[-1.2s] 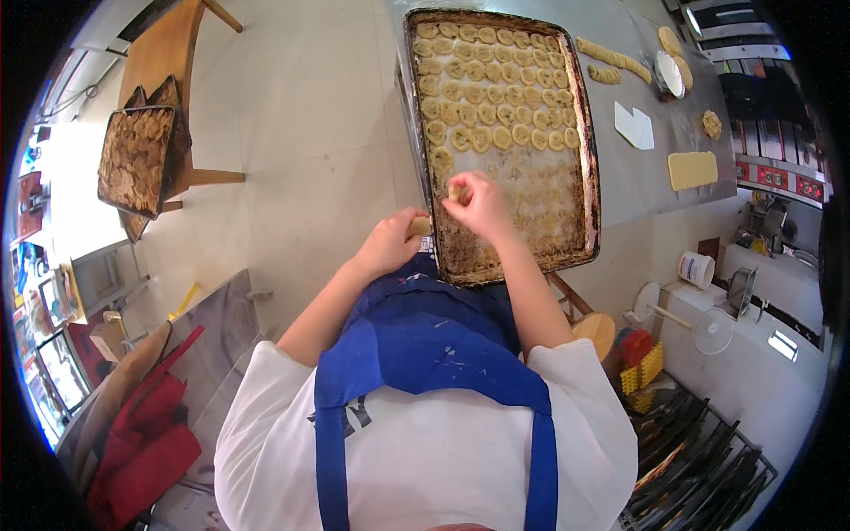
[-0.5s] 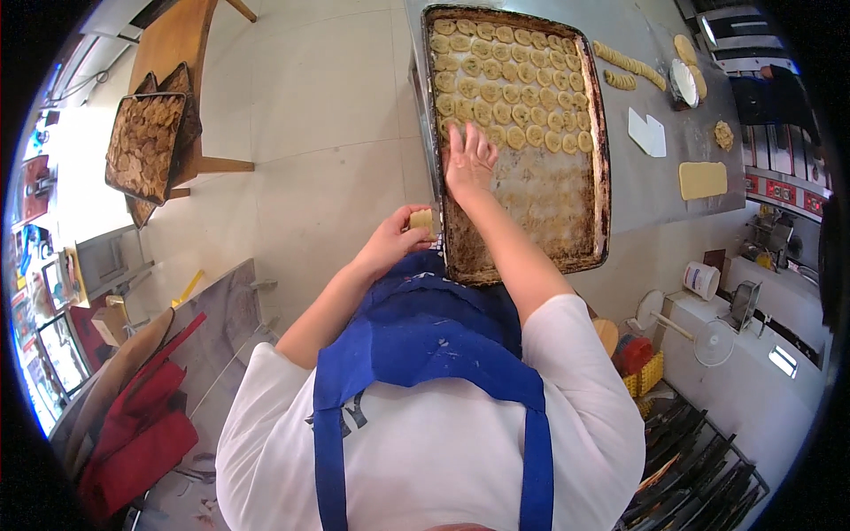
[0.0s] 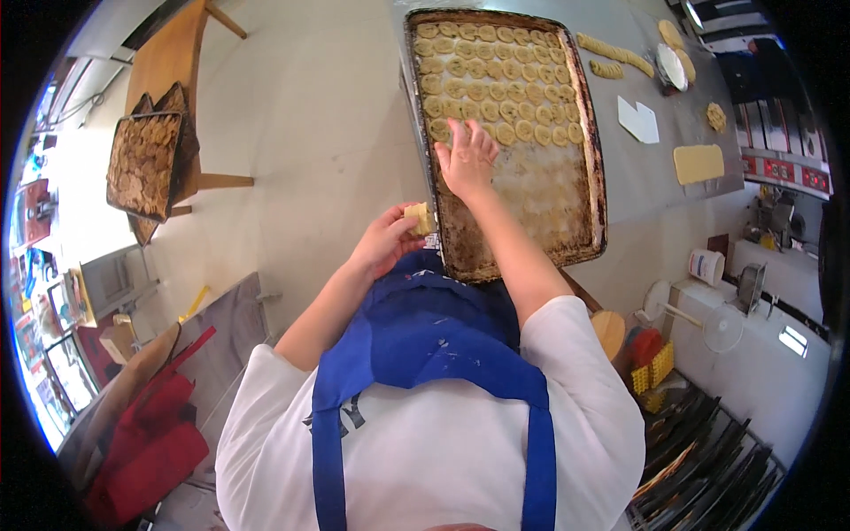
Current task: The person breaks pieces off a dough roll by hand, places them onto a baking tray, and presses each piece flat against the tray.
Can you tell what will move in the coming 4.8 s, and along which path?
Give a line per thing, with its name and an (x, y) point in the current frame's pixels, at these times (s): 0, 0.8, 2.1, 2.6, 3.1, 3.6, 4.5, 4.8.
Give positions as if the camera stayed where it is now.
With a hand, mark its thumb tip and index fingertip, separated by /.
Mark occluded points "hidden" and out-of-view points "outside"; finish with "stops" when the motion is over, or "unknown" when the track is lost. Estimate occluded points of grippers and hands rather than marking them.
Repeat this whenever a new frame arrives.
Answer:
short dough roll piece: (418, 218) (429, 248) (427, 225) (433, 225) (426, 230) (407, 233) (415, 239) (411, 240)
round dough slice: hidden (448, 244) hidden (452, 205) stops
round dough slice: hidden hidden hidden (441, 226) (479, 215) (478, 215) (477, 213) (455, 227)
left hand: (413, 218)/(420, 206) (430, 254)/(434, 241) (423, 226)/(427, 215) (432, 229)/(439, 220) (424, 239)/(429, 221) (405, 238)/(410, 224) stops
right hand: (443, 144)/(455, 122) (443, 258)/(444, 235) (454, 171)/(472, 147) (440, 235)/(439, 220) (477, 217)/(485, 195) (478, 180)/(498, 162) (473, 218)/(481, 209) (455, 228)/(461, 214)

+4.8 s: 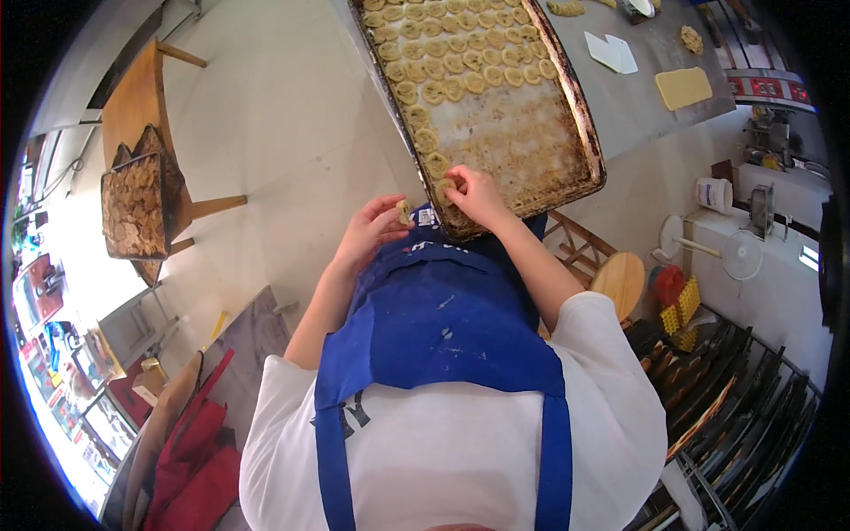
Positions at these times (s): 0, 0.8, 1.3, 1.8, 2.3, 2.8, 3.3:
short dough roll piece: (404, 211) (472, 162) (471, 164) (470, 166) (473, 160) (457, 191) (457, 211)
left hand: (396, 210)/(402, 197) (416, 188)/(422, 180) (405, 192)/(410, 184) (397, 198)/(402, 191) (393, 192)/(399, 184) (388, 197)/(396, 189) (388, 200)/(398, 193)
right hand: (446, 189)/(449, 175) (468, 170)/(471, 153) (464, 138)/(472, 117) (462, 123)/(481, 100) (478, 156)/(482, 147) (462, 197)/(466, 183) (463, 213)/(465, 205)

